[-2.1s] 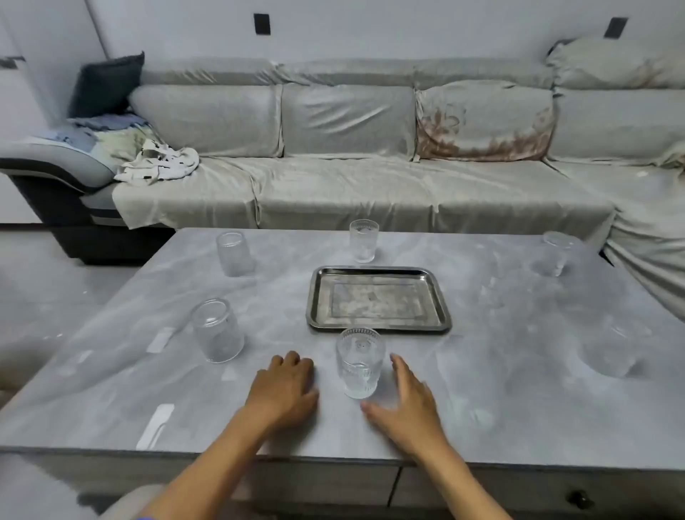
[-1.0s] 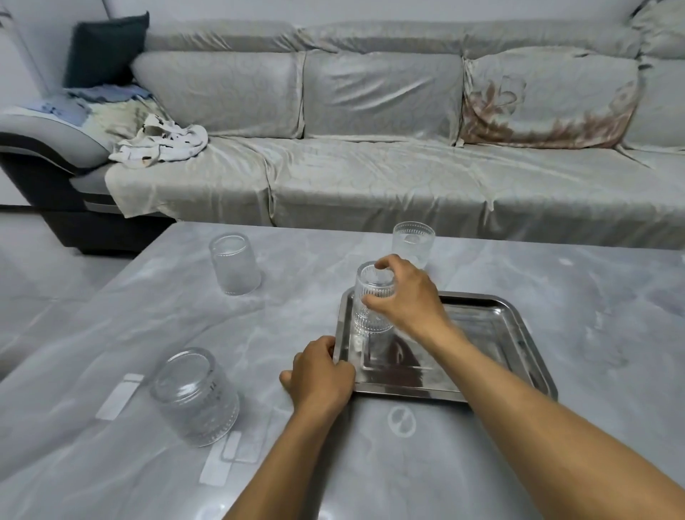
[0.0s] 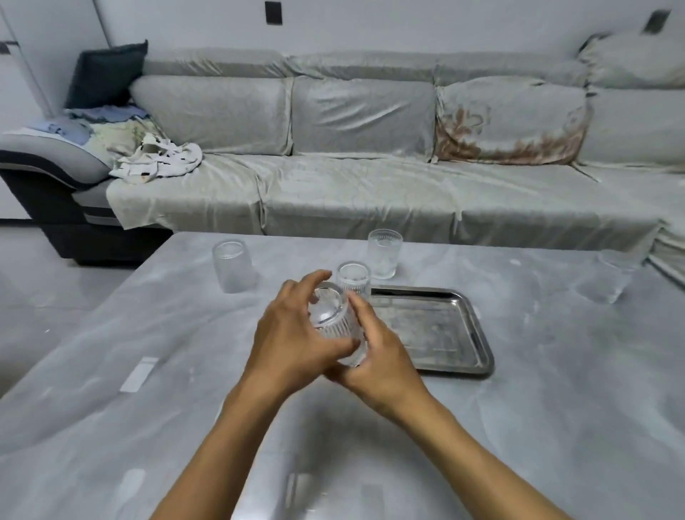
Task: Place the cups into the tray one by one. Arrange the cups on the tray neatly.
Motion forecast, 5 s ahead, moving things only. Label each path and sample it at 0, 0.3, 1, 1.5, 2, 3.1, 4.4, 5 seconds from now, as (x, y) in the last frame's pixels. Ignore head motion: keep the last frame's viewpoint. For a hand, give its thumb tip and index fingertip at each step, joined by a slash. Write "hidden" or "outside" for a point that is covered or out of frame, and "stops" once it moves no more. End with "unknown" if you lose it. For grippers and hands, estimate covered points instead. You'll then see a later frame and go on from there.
clear ribbed glass cup: (336, 322) (419, 290) (390, 292) stops
clear ribbed glass cup: outside outside outside outside outside (432, 292) stops
clear ribbed glass cup: (233, 266) (233, 266) (233, 266) (233, 266) (233, 266) (233, 266) (239, 264) (284, 274)
left hand: (362, 344)/(339, 271) (333, 305)/(318, 292) (318, 343)/(327, 338) (417, 361)/(409, 321) (430, 358)/(426, 329) (332, 348)/(334, 344) (244, 273)/(219, 237) (309, 273)/(280, 259)
right hand: (323, 368)/(342, 293) (395, 304)/(429, 275) (373, 310)/(401, 278) (521, 355)/(565, 310) (679, 393)/outside (416, 314)/(455, 289) (310, 429)/(306, 409) (325, 398)/(318, 384)

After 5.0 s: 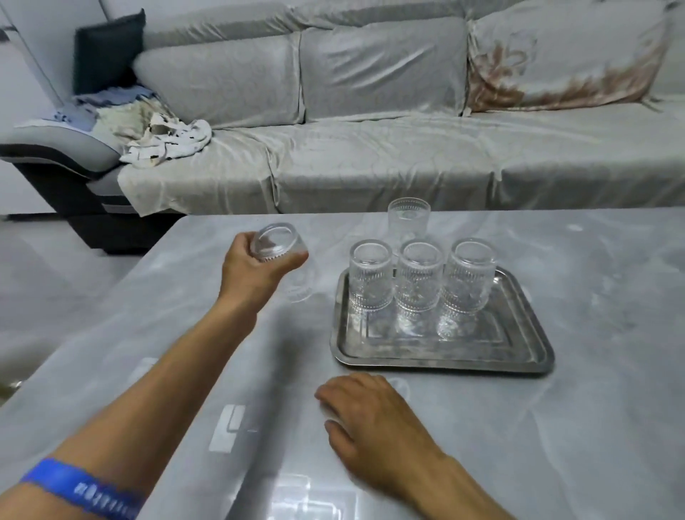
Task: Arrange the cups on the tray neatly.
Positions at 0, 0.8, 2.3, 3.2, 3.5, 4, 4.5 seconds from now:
clear ribbed glass cup: (284, 261) (372, 316) stops
clear ribbed glass cup: (408, 220) (408, 220) (436, 282) (429, 312) stops
left hand: (312, 259)/(278, 243) (373, 283)/(339, 271) (479, 313)/(432, 248) (392, 292)/(395, 279) (590, 356)/(589, 313) (640, 372)/(607, 306) (624, 363)/(593, 315)
right hand: (337, 412)/(329, 393) (458, 359)/(450, 318) (432, 326)/(454, 252) (437, 337)/(460, 284) (624, 297)/(656, 251) outside outside

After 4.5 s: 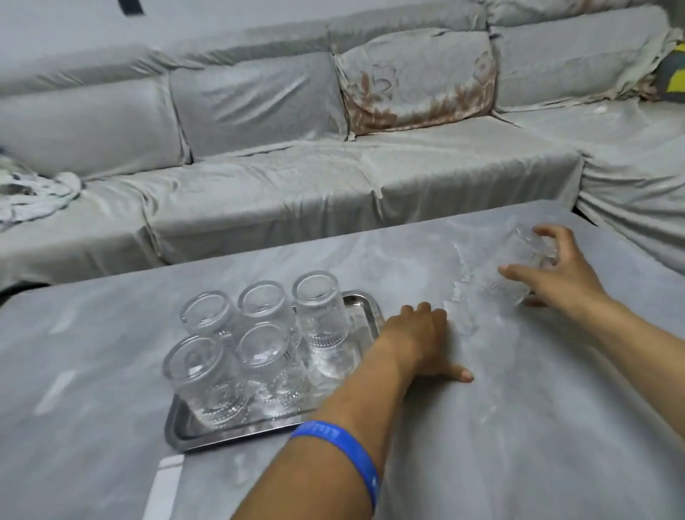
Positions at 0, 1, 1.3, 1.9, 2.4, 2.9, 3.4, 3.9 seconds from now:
clear ribbed glass cup: (211, 319) (211, 319) (211, 319) (216, 315) (196, 321) stops
clear ribbed glass cup: (321, 309) (321, 309) (321, 309) (315, 297) (309, 299) stops
clear ribbed glass cup: (518, 265) (326, 352) (331, 352) (320, 357) (310, 363) stops
left hand: (461, 373)/(438, 326) (175, 407)/(185, 397) (166, 421)/(163, 363) (188, 424)/(205, 335) (149, 324)/(159, 294) (196, 338)/(203, 308) (141, 360)/(155, 318) (164, 449)/(181, 383)
right hand: (497, 266)/(528, 231) (302, 378)/(321, 308) (369, 373)/(361, 297) (351, 390)/(331, 313) (339, 276)/(331, 256) (242, 326)/(245, 305) (324, 314)/(319, 294) (334, 397)/(331, 329)

